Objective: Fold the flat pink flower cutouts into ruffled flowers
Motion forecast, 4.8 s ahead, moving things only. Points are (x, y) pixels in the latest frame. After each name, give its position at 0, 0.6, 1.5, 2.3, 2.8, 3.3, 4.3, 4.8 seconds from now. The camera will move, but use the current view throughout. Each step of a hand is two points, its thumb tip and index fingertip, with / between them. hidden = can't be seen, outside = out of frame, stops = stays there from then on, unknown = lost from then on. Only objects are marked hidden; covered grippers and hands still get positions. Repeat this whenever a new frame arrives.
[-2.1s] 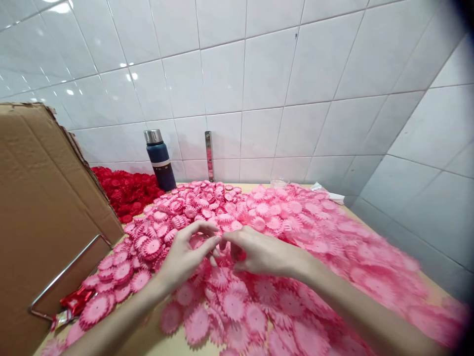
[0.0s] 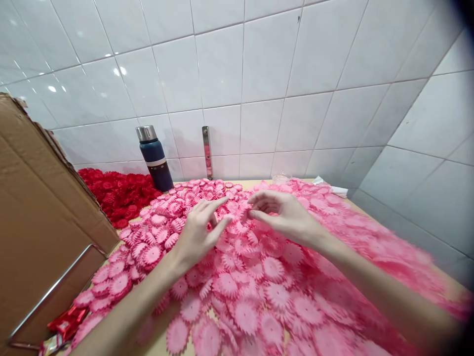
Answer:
pink flower cutout stack: (244, 212) (241, 222) (240, 221) (237, 219) (224, 217) (230, 226) stops
left hand: (232, 220)/(229, 194) (245, 234)/(246, 212) (242, 230)/(241, 213) (239, 224)/(235, 221) (229, 214)/(223, 208) (239, 218)/(233, 237) (239, 221)/(236, 234) (244, 227)/(240, 236)
right hand: (248, 211)/(247, 207) (245, 218)/(243, 217) (243, 225)/(244, 214) (241, 224)/(244, 214) (274, 195)/(275, 193) (243, 221)/(246, 225) (240, 220)/(245, 225) (239, 223)/(235, 224)

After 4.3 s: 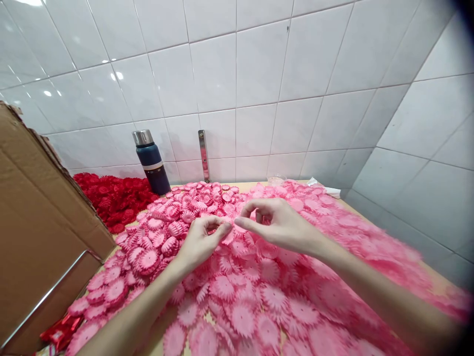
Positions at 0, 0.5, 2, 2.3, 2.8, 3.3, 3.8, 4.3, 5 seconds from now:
left hand: (235, 224)/(232, 236) (240, 229)/(236, 238) (239, 226)/(230, 246) (240, 230)/(238, 238) (243, 230)/(227, 247) (240, 229)/(226, 243) (247, 236)/(241, 240) (233, 219)/(219, 243) (242, 230)/(239, 236)
right hand: (235, 223)/(240, 227) (235, 226)/(231, 227) (238, 238)/(236, 237) (241, 228)/(239, 228) (237, 243)/(237, 241) (240, 222)/(243, 227) (236, 229)/(242, 231) (237, 235)/(236, 226) (247, 209)/(246, 201)

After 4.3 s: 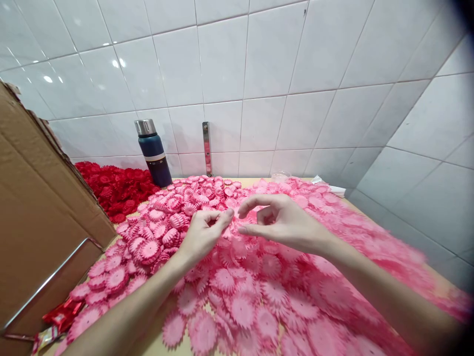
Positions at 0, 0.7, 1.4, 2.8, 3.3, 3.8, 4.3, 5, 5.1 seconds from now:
pink flower cutout stack: (230, 220) (233, 222) (235, 230) (245, 225) (238, 221) (237, 224) (238, 212) (235, 221) (235, 223)
left hand: (236, 213)/(221, 236) (245, 223)/(241, 230) (249, 231)/(235, 245) (253, 233)/(248, 229) (247, 227)/(241, 230) (248, 228)/(241, 226) (245, 214)/(237, 231) (245, 227)/(225, 238) (245, 232)/(227, 240)
right hand: (240, 228)/(239, 220) (251, 203)/(250, 195) (248, 207)/(249, 210) (251, 221)/(243, 199) (244, 224)/(245, 215) (240, 221)/(233, 223) (241, 226)/(239, 213) (238, 235)/(234, 226) (239, 232)/(231, 222)

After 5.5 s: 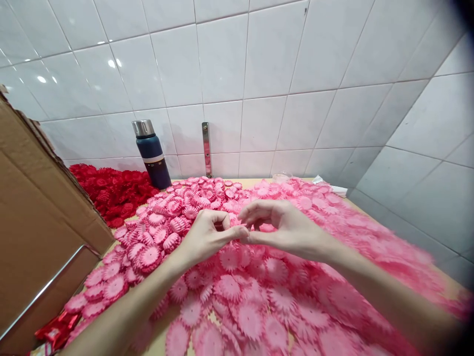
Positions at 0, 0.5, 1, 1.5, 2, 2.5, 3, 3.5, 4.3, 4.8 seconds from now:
pink flower cutout stack: (236, 222) (236, 220) (222, 211) (237, 224) (237, 223) (239, 223) (235, 225) (239, 225) (247, 228) (242, 229)
left hand: (247, 228)/(224, 238) (243, 229)/(225, 235) (235, 218)/(221, 221) (243, 224)/(238, 239) (242, 221)/(235, 234) (248, 226)/(238, 235) (245, 228)/(240, 234) (247, 223)/(230, 242) (256, 235)/(254, 233) (253, 232)/(248, 242)
right hand: (244, 239)/(239, 224) (248, 226)/(248, 215) (257, 212)/(259, 213) (244, 235)/(245, 232) (244, 231)/(246, 232) (245, 235)/(244, 235) (255, 205)/(261, 206) (239, 240)/(238, 240) (245, 212)/(249, 223) (260, 200)/(262, 190)

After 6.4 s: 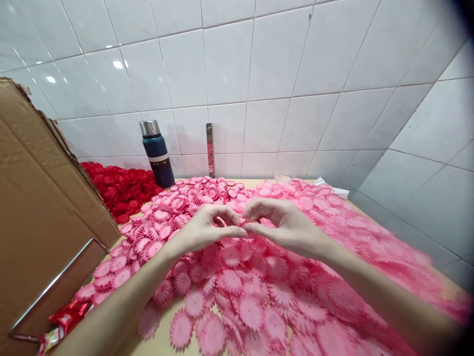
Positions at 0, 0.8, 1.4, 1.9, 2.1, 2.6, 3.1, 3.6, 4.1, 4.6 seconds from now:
pink flower cutout stack: (241, 222) (235, 225) (221, 211) (221, 208) (224, 215) (231, 221) hidden hidden hidden hidden
flat pink flower cutout: (181, 328) (181, 328) (181, 328) (202, 298) (233, 233) (256, 207) hidden hidden hidden hidden
left hand: (248, 234)/(242, 230) (246, 233)/(241, 237) (236, 217)/(229, 212) (233, 210)/(229, 212) (236, 208)/(237, 222) (241, 223)/(240, 227) (202, 224)/(210, 223) (214, 228)/(218, 234) (212, 224)/(229, 211) (221, 239)/(216, 234)
right hand: (244, 227)/(244, 224) (249, 208)/(258, 209) (211, 303)/(221, 296) (216, 285)/(207, 293) (236, 236)/(244, 230) (255, 207)/(261, 208) (266, 262)/(248, 237) (279, 274)/(243, 221) (255, 225)/(249, 221) (255, 228)/(250, 226)

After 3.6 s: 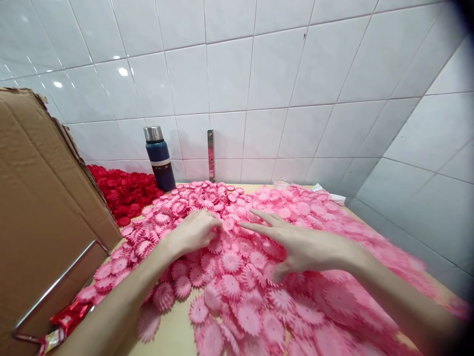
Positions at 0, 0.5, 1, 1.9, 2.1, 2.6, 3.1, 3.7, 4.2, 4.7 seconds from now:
ruffled pink flower: hidden hidden hidden (244, 213) (245, 212) (247, 213) (244, 209) (241, 211) (168, 196) hidden
left hand: (215, 232)/(218, 238) (213, 227)/(229, 215) (221, 243)/(216, 238) (246, 217)/(245, 212) (245, 216)/(241, 212) (245, 216)/(242, 215) (250, 219)/(243, 199) (246, 223)/(241, 209) (170, 199)/(175, 192) (186, 198)/(190, 193)
right hand: (278, 278)/(243, 225) (255, 229)/(248, 225) (255, 232)/(250, 230) (251, 220)/(239, 214) (250, 221)/(242, 216) (256, 220)/(264, 226) (249, 211)/(250, 216) (252, 212)/(242, 220) (257, 211)/(252, 218) (256, 218)/(251, 221)

